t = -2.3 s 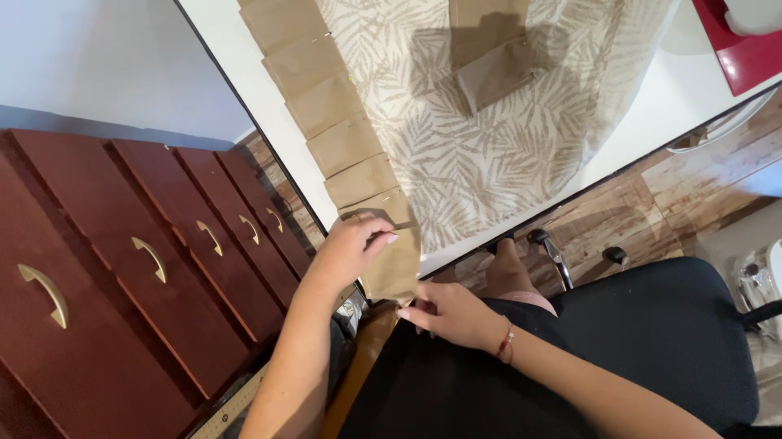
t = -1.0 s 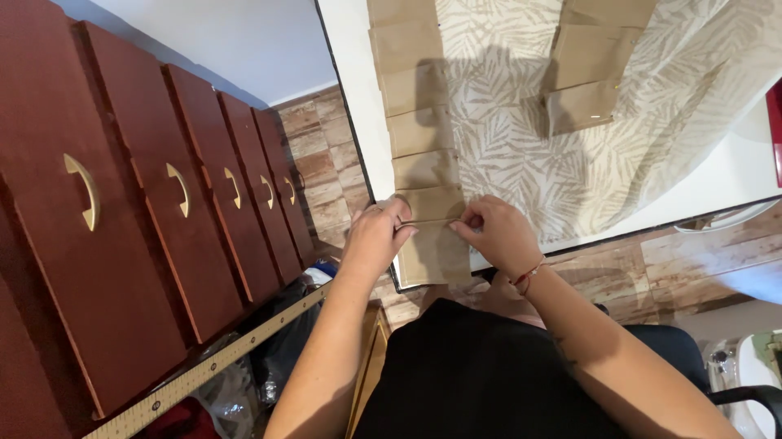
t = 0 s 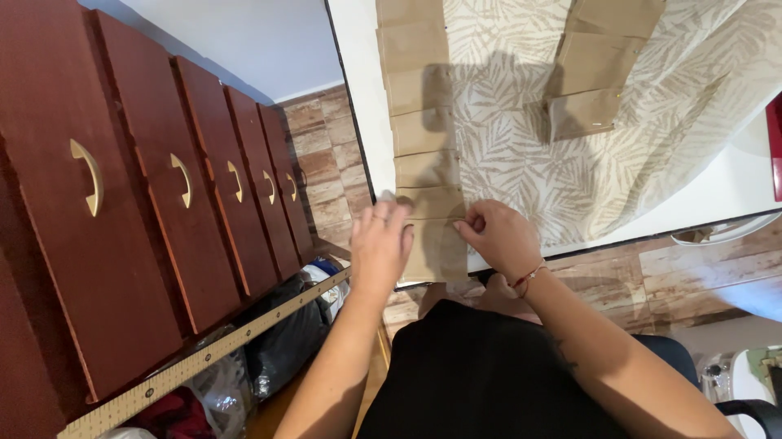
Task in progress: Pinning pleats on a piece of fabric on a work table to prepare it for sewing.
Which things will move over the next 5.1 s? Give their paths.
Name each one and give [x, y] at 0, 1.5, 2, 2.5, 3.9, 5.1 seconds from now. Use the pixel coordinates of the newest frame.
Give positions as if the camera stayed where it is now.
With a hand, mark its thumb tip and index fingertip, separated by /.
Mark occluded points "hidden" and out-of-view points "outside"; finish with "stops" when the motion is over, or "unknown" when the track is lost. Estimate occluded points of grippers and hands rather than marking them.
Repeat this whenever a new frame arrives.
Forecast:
leaf-print fabric with tan pleated trim: [523, 107] [553, 85] [553, 85] [553, 85] [553, 85] [542, 99]
left hand: [415, 232]/[413, 217] [469, 257]/[469, 228] [477, 259]/[470, 229] [475, 265]/[466, 228] [472, 271]/[468, 232] [456, 251]/[457, 235]

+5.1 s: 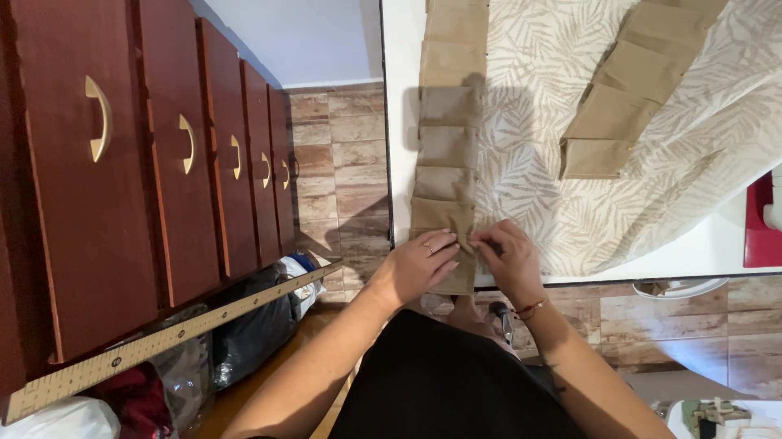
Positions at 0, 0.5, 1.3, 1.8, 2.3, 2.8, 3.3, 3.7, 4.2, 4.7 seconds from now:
left hand: [456, 262]/[458, 247] [455, 264]/[458, 247] [440, 265]/[446, 243] [418, 284]/[414, 260] [422, 280]/[423, 259] [421, 281]/[419, 260] [422, 285]/[422, 258] [419, 275]/[421, 260] [420, 270]/[426, 265] [416, 267]/[415, 249]
right hand: [470, 243]/[473, 240] [469, 241]/[479, 236] [488, 262]/[487, 250] [463, 293]/[479, 271] [465, 286]/[478, 268] [467, 281]/[471, 264] [468, 285]/[467, 262] [464, 282]/[465, 263] [471, 276]/[468, 266] [472, 270]/[478, 265]

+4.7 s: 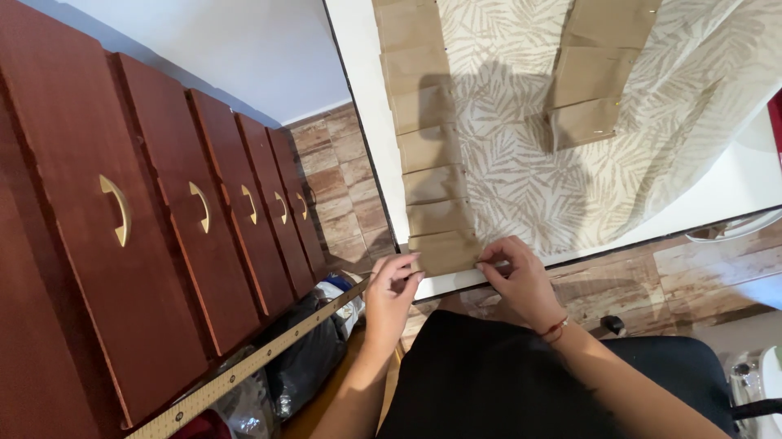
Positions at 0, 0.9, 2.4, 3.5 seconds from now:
left hand: [421, 275]/[415, 258] [425, 276]/[415, 250] [419, 269]/[403, 239] [421, 274]/[415, 239]
right hand: [480, 265]/[486, 258] [481, 260]/[491, 247] [476, 259]/[479, 237] [473, 263]/[476, 239]

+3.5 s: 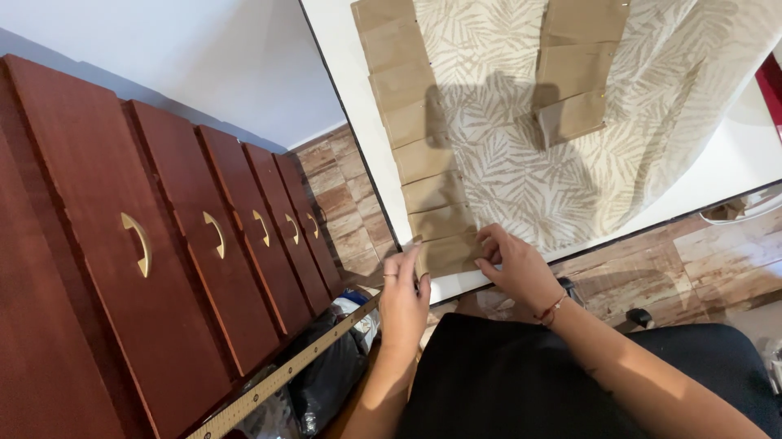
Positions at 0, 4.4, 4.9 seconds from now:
leaf-print fabric with tan pleated trim: [523, 107] [543, 107] [535, 95]
left hand: [428, 281]/[419, 247] [369, 26]/[362, 16] [355, 5]/outside

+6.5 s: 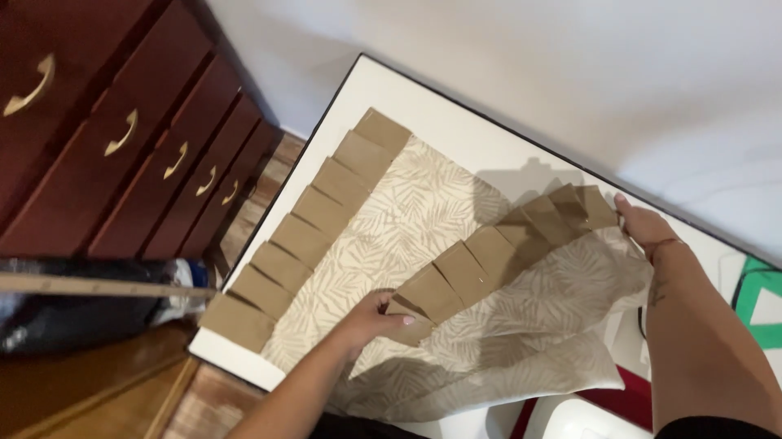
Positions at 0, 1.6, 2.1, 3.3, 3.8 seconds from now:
leaf-print fabric with tan pleated trim: [422, 274] [424, 291] [413, 290] [426, 283] [428, 289]
left hand: [411, 319]/[413, 301] [325, 324]/[325, 309] [255, 330]/[243, 325] [268, 327]/[261, 333] [259, 321]/[257, 318]
right hand: [616, 194]/[612, 229] [632, 171]/[625, 161] [411, 117]/[417, 115] [425, 132]/[426, 125] [432, 120]/[434, 107]

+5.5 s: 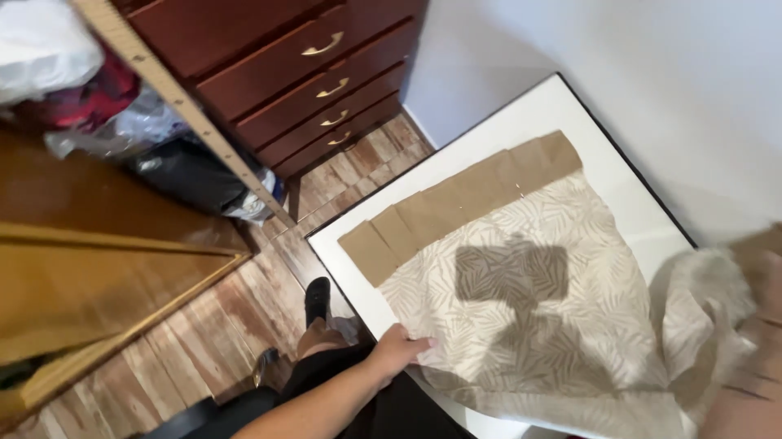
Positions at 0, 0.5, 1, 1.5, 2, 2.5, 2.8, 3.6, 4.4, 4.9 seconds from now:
leaf-print fabric with tan pleated trim: [562, 311] [565, 315] [567, 341] stops
left hand: [435, 343]/[434, 332] [413, 301]/[411, 297] [419, 277]/[441, 252] [521, 211]/[531, 178] [518, 213]/[530, 178] [515, 197]/[528, 180] [514, 199]/[527, 181] [482, 229]/[499, 211] [469, 242]/[488, 223] [441, 271]/[464, 252]

